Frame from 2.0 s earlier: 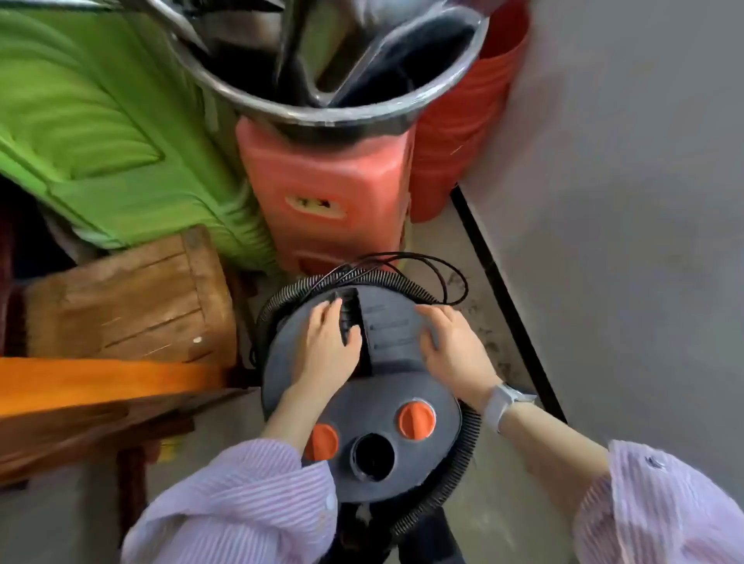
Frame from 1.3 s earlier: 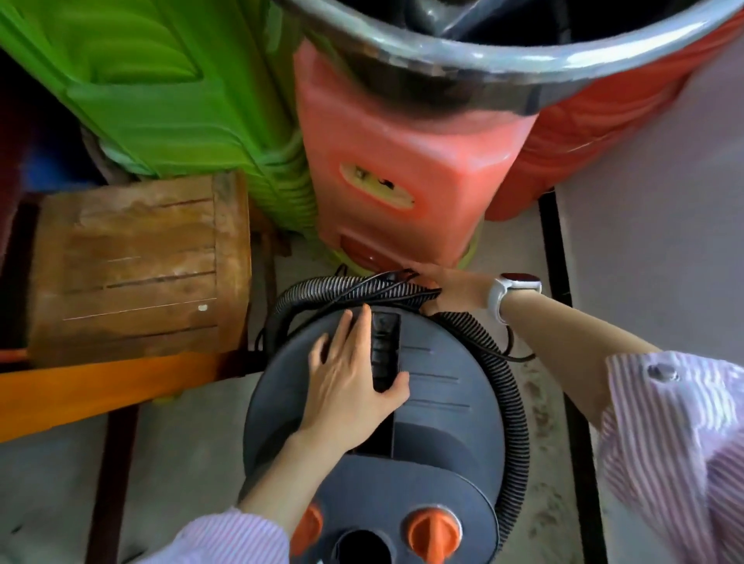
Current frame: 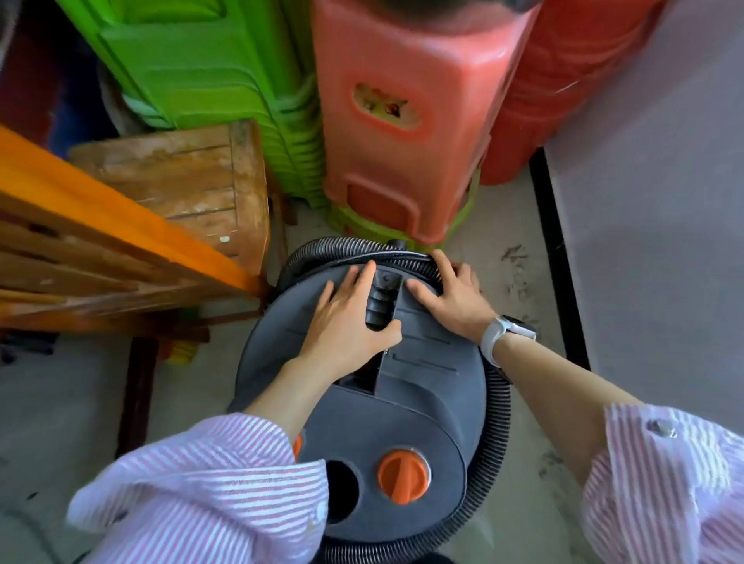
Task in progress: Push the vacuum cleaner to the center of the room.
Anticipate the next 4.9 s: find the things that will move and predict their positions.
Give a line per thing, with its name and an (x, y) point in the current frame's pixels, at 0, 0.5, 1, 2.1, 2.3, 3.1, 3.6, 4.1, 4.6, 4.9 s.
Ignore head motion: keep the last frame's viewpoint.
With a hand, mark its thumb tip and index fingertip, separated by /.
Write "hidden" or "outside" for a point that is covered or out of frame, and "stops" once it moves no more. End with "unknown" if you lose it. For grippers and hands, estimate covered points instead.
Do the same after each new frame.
grey canister vacuum cleaner with orange knobs: (363, 401) (321, 506) outside outside outside outside outside outside stops
black power cord with plug: (395, 256) (439, 428) outside outside outside outside outside outside outside outside
black vacuum hose with orange-collared brush wand: (496, 424) (460, 546) outside outside outside outside outside outside stops
left hand: (401, 317)/(375, 252) (354, 449)/(316, 413) outside outside outside outside outside outside outside outside
right hand: (409, 278)/(429, 251) (381, 384)/(411, 343) (325, 533)/(353, 458) outside outside outside outside outside outside outside

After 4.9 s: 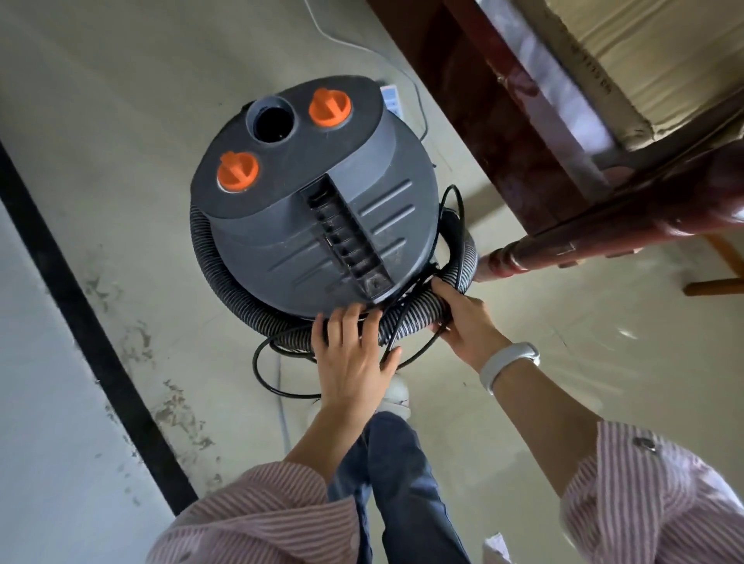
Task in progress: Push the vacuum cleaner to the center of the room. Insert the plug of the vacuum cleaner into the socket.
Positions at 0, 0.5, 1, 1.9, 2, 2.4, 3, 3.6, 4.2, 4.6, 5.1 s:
black power cord with plug: (413, 320) (500, 364) (444, 371) (508, 370) (492, 385) (451, 336) (459, 349) (467, 343) outside outside outside
left hand: (394, 352)/(368, 316) (394, 333)/(378, 307) (430, 328)/(442, 355) (460, 316)/(469, 326) (473, 300)/(481, 313) (423, 374)/(437, 383) (400, 381)/(419, 384) (373, 436)/(390, 391) outside outside outside
right hand: (426, 282)/(428, 292) (507, 295)/(495, 287) (444, 418)/(422, 408) (512, 374)/(500, 372) (499, 399)/(485, 392) (521, 324)/(502, 333) (526, 362)/(518, 357) (484, 275)/(470, 270) outside outside outside

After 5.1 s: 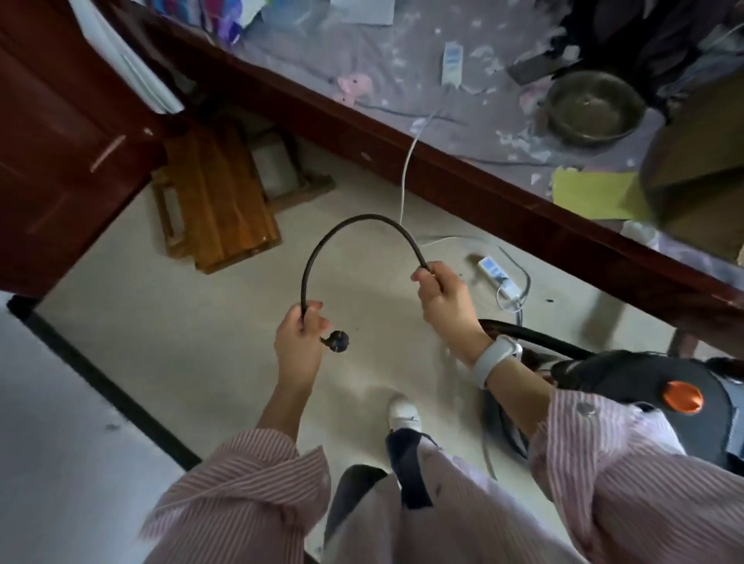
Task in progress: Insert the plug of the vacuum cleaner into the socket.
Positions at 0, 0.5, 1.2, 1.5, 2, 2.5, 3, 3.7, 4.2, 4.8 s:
black power cord with plug: (355, 221) (397, 172) (438, 288) (456, 288) (472, 292) (457, 290) (451, 287) (451, 281) stops
white power strip with blue sockets: (499, 278) (499, 278) (499, 278) (499, 278) (501, 282) (461, 289) stops
left hand: (311, 309)/(324, 306) (352, 214)/(359, 219) (447, 281)/(448, 286) (469, 265)/(471, 266) (484, 276)/(498, 265) (442, 289)/(454, 279) (435, 288)/(452, 279) (436, 288)/(447, 280) (436, 284)/(448, 278) (446, 287)/(451, 287)
right hand: (419, 272)/(412, 281) (426, 244)/(419, 241) (425, 307)/(426, 311) (459, 289)/(458, 290) (473, 300)/(477, 299) (458, 300)/(461, 298) (451, 299)/(454, 297) (451, 287)/(451, 287) (449, 282)/(449, 282) (451, 296)/(457, 294)

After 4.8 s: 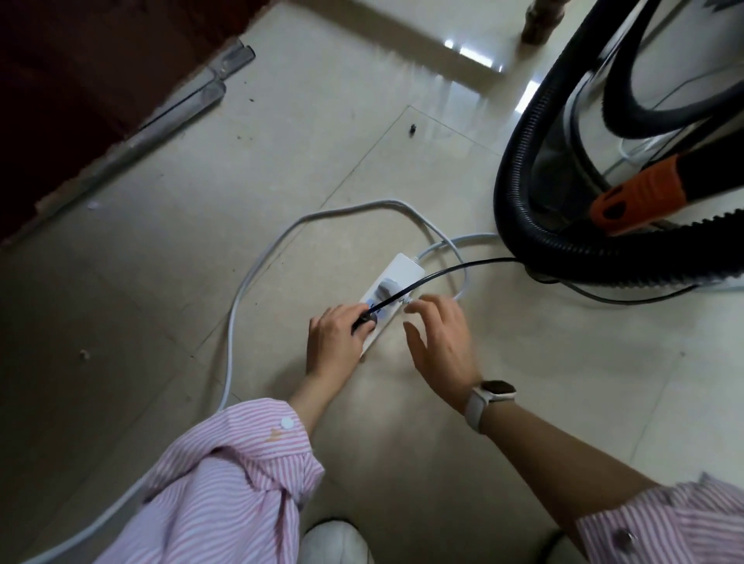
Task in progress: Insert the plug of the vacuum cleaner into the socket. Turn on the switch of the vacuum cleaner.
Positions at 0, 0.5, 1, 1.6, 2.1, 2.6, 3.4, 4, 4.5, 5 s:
black power cord with plug: (363, 320) (324, 369) (470, 335) (584, 322) stops
white power strip with blue sockets: (386, 298) (353, 348) (325, 371) (325, 371) (325, 371) (325, 371) (325, 371) (325, 371) (325, 371) hidden
black vacuum hose with orange-collared brush wand: (642, 198) (642, 198) (642, 198) (664, 238) (731, 286) outside hidden hidden outside outside
left hand: (371, 325)/(368, 314) (321, 377)/(325, 362) (549, 306)/(523, 268) outside outside unknown
right hand: (409, 318)/(406, 301) (392, 368)/(372, 352) outside/(722, 296) outside unknown

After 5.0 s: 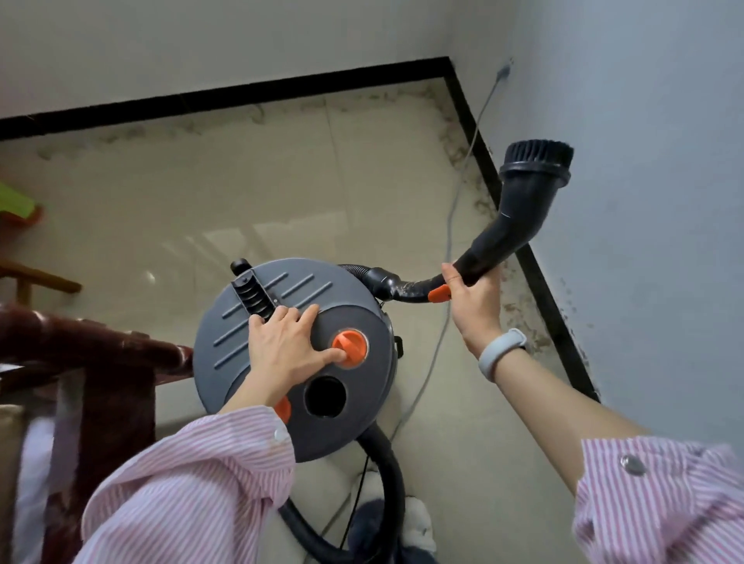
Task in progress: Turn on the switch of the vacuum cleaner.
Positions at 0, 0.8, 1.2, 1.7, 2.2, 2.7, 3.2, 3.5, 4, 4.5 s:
grey canister vacuum cleaner with orange knobs: (296, 355) (308, 357) (311, 349) (312, 350) (316, 379) (321, 382) (299, 344) (281, 335) stops
black vacuum hose with orange-collared brush wand: (448, 288) (421, 206) (366, 159) (359, 213) (340, 232) (335, 209) (368, 175) (328, 193) (263, 224) (286, 261)
left hand: (348, 347)/(317, 303) (293, 324)/(280, 280) (291, 321)/(268, 271) (291, 319)/(279, 297) (288, 351)/(267, 332) (298, 349)/(264, 339) (259, 317)/(227, 315) (243, 307)/(209, 312) (245, 247)/(223, 230) (264, 278)/(244, 274)
right hand: (447, 264)/(471, 254) (413, 165)/(427, 166) (352, 115)/(363, 107) (346, 184)/(355, 176) (333, 198)/(345, 195) (337, 174)/(347, 185) (377, 124)/(374, 155) (345, 149)/(337, 175) (267, 180)/(259, 198) (311, 359)/(319, 341)

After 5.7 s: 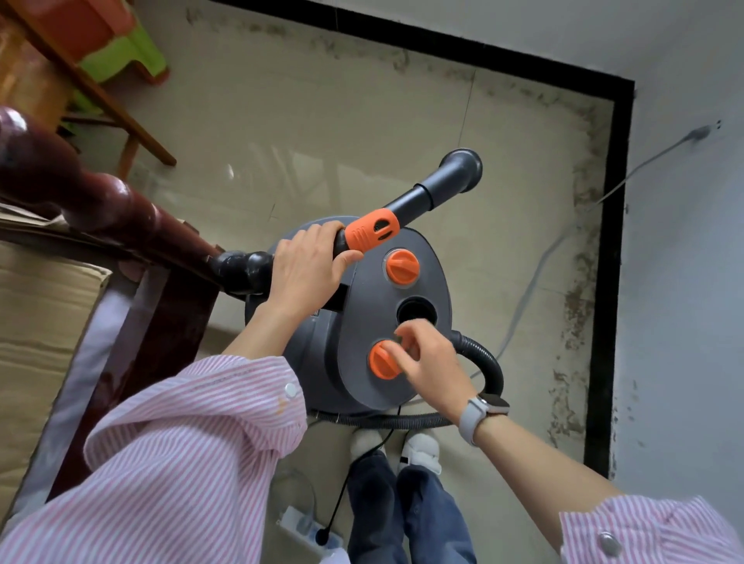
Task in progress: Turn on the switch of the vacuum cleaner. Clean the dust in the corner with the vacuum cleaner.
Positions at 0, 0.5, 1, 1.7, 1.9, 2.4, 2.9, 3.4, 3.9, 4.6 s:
black vacuum hose with orange-collared brush wand: (374, 230) (370, 224) (369, 221) (369, 226) (371, 228) (465, 151) (611, 78) outside outside outside
left hand: (354, 247)/(335, 227) (350, 244)/(332, 224) (350, 240)/(332, 220) (350, 247)/(333, 223) (350, 250)/(335, 226) (444, 182)/(424, 155) (516, 165)/(514, 134) (506, 75)/(493, 65) outside outside
right hand: (385, 341)/(395, 337) (399, 267)/(408, 267) (398, 261)/(409, 266) (400, 266)/(404, 261) (415, 216)/(407, 217) (492, 92)/(494, 105) (635, 25)/(643, 33) outside outside outside

